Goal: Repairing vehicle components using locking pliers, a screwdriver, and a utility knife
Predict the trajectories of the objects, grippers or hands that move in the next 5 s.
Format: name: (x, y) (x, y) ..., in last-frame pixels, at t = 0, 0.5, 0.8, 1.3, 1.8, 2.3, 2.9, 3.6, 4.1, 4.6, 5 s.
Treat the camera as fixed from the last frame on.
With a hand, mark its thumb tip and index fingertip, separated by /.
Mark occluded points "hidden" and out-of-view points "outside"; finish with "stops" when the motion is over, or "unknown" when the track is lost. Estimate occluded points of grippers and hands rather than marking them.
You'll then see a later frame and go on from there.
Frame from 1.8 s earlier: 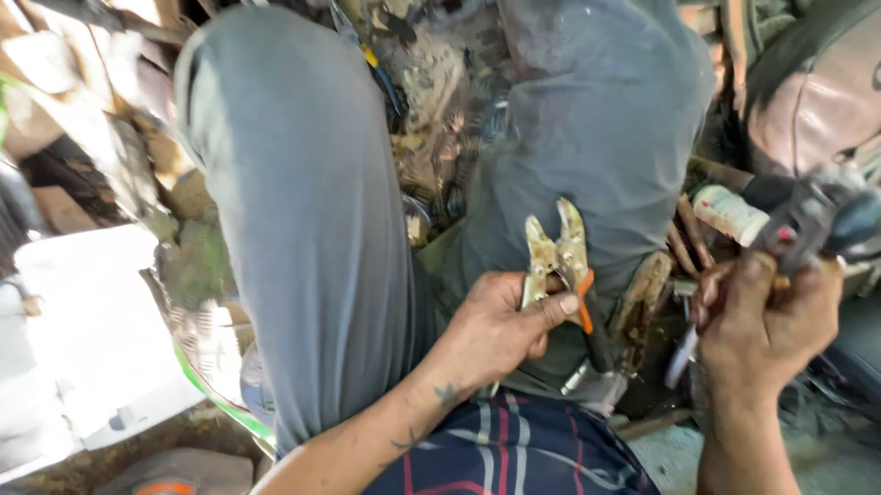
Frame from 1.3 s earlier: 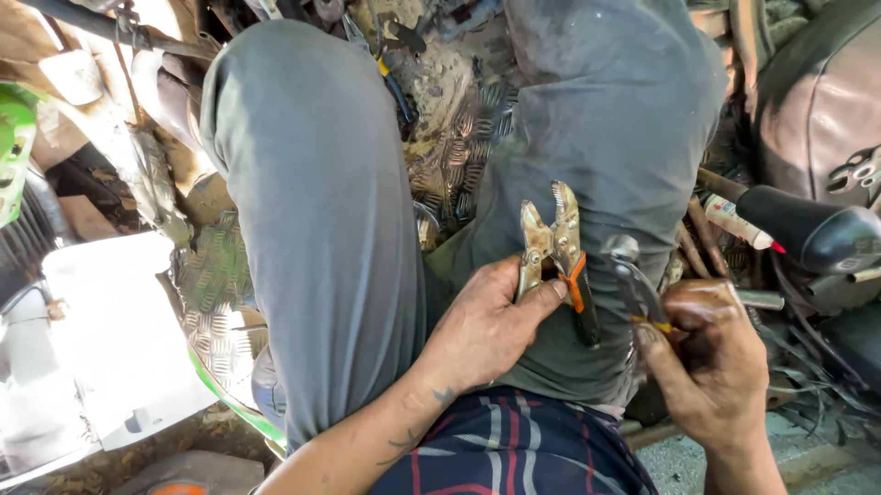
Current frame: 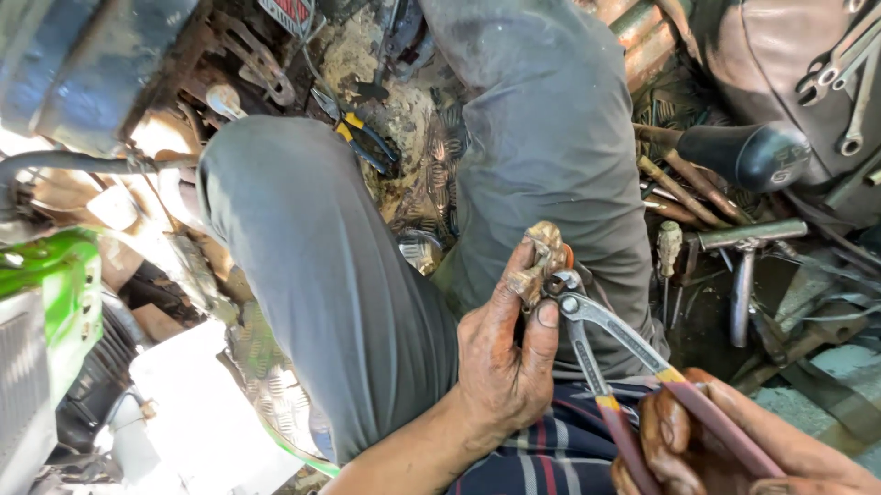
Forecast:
locking pliers with orange and black handle: (545, 268) (539, 266) (533, 264) (491, 235) (475, 231) (487, 254) (455, 225) (500, 234) (482, 225) (481, 224) (476, 217)
pincers with dark red handles: (636, 382) (621, 381) (625, 375) (557, 307) (604, 300) (720, 286) (763, 330) (714, 292) stops
screwdriver with pale green handle: (668, 272) (668, 272) (668, 272) (668, 272) (668, 272) (668, 272) (668, 272) (554, 150) (523, 115) (515, 120) (547, 121)
left hand: (549, 312)/(534, 243) (549, 306)/(535, 245) (543, 307)/(544, 258) (482, 251)/(489, 274) (444, 230)/(447, 219) (472, 302)/(484, 221) (446, 219)/(451, 213) (480, 227)/(478, 192) (456, 219)/(484, 202) (453, 217)/(482, 203) (440, 213)/(473, 202)
right hand: (760, 475)/(649, 392) (701, 383)/(661, 444) (741, 468)/(661, 428) (619, 406)/(589, 349) (634, 384)/(611, 360) (721, 332)/(723, 310) (668, 285)/(710, 249) (622, 70)/(589, 64) (561, 54)/(545, 66) (547, 63)/(542, 88) (595, 73)/(589, 96)

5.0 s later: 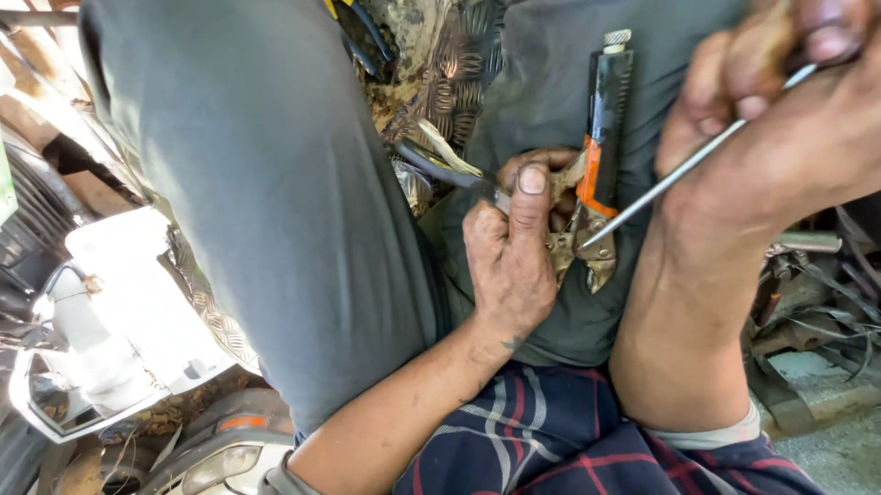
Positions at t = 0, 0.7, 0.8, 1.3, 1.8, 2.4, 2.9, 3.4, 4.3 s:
locking pliers with orange and black handle: (581, 190) (579, 181) (584, 173) (574, 183) (559, 185) (565, 178) (560, 173) (556, 168) (562, 177)
screwdriver with pale green handle: (796, 78) (812, 85) (811, 80) (747, 97) (774, 185) (866, 268) (812, 176) (759, 251) (791, 187)
left hand: (537, 176)/(574, 166) (545, 168)/(578, 159) (551, 166)/(579, 152) (535, 165)/(575, 162) (511, 160)/(567, 163) (511, 163)/(564, 159) (516, 162)/(561, 155) (524, 165)/(553, 149) (517, 168)/(564, 152)
right hand: outside/(837, 51) outside/(835, 52) (848, 34)/(800, 87) (833, 27)/(782, 71) outside/(836, 68) outside outside/(848, 166) outside/(799, 259) outside/(844, 185)

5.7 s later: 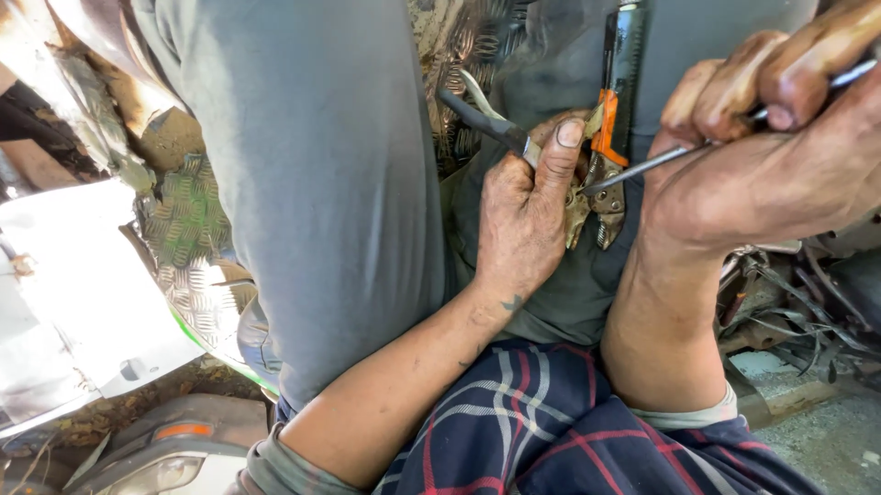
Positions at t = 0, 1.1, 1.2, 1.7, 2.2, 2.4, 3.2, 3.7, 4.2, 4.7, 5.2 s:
locking pliers with orange and black handle: (595, 140) (585, 134) (585, 132) (589, 133) (590, 141) (596, 145) (703, 166) (731, 183) (717, 194) (700, 227) (704, 217)
screwdriver with pale green handle: (826, 85) (820, 88) (816, 87) (805, 21) (868, 27) outside (866, 104) outside (879, 145) outside outside
left hand: (574, 137)/(592, 131) (565, 126)/(569, 189) (563, 126)/(585, 139) (564, 131)/(585, 130) (565, 131)/(555, 135) (570, 138)/(582, 135) (654, 218)/(673, 161) (701, 236)/(704, 179) (689, 245)/(706, 135) (687, 273)/(688, 255) (695, 242)/(679, 240)
right hand: outside/(809, 105) outside/(795, 97) (879, 76)/(790, 106) (880, 10)/(770, 77) outside/(828, 74) outside/(871, 57) (811, 116)/(873, 19) (854, 135)/(839, 76) (814, 162)/(850, 81) (836, 217)/(875, 173) (832, 184)/(872, 137)

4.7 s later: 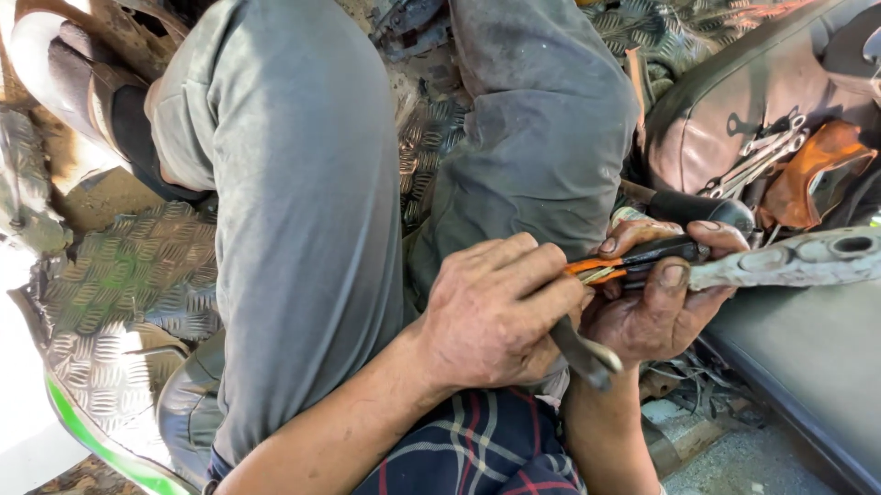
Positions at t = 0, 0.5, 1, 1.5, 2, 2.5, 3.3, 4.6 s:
locking pliers with orange and black handle: (585, 275) (587, 267) (569, 245) (553, 277) (547, 324) (530, 379) (483, 392) (478, 352)
screwdriver with pale green handle: (716, 274) (708, 256) (728, 229) (555, 312) (495, 323) stops
left hand: (576, 312)/(573, 297) (580, 287)/(566, 284) (572, 282)/(563, 207) (572, 287)/(578, 232) (578, 323)/(588, 271) (536, 394)/(527, 355) (506, 376)/(484, 364) (479, 361)/(471, 351)
right hand: (679, 264)/(700, 231) (673, 240)/(694, 206) (710, 224)/(720, 191) (559, 346)/(554, 312) (576, 326)/(597, 267) (553, 385)/(564, 339) (521, 378)/(508, 343) (530, 326)/(539, 333)

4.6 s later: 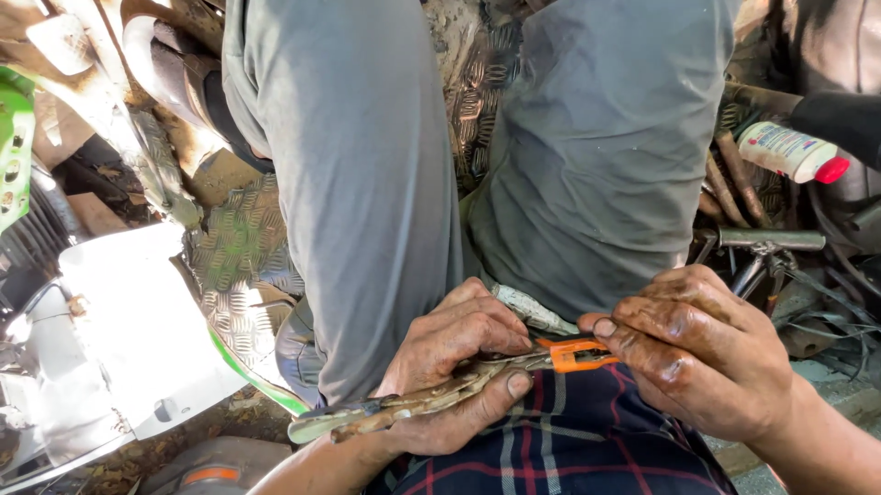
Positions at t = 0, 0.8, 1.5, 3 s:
locking pliers with orange and black handle: (530, 362) (529, 360) (525, 361) (533, 332)
screwdriver with pale green handle: (551, 322) (551, 322) (551, 322) (561, 338)
left hand: (526, 381)/(517, 367) (523, 374)/(525, 355) (516, 381)/(516, 360) (567, 384)/(536, 260)
right hand: (601, 326)/(611, 338) (595, 314)/(619, 326) (593, 320)/(613, 345) (590, 367)/(577, 308)

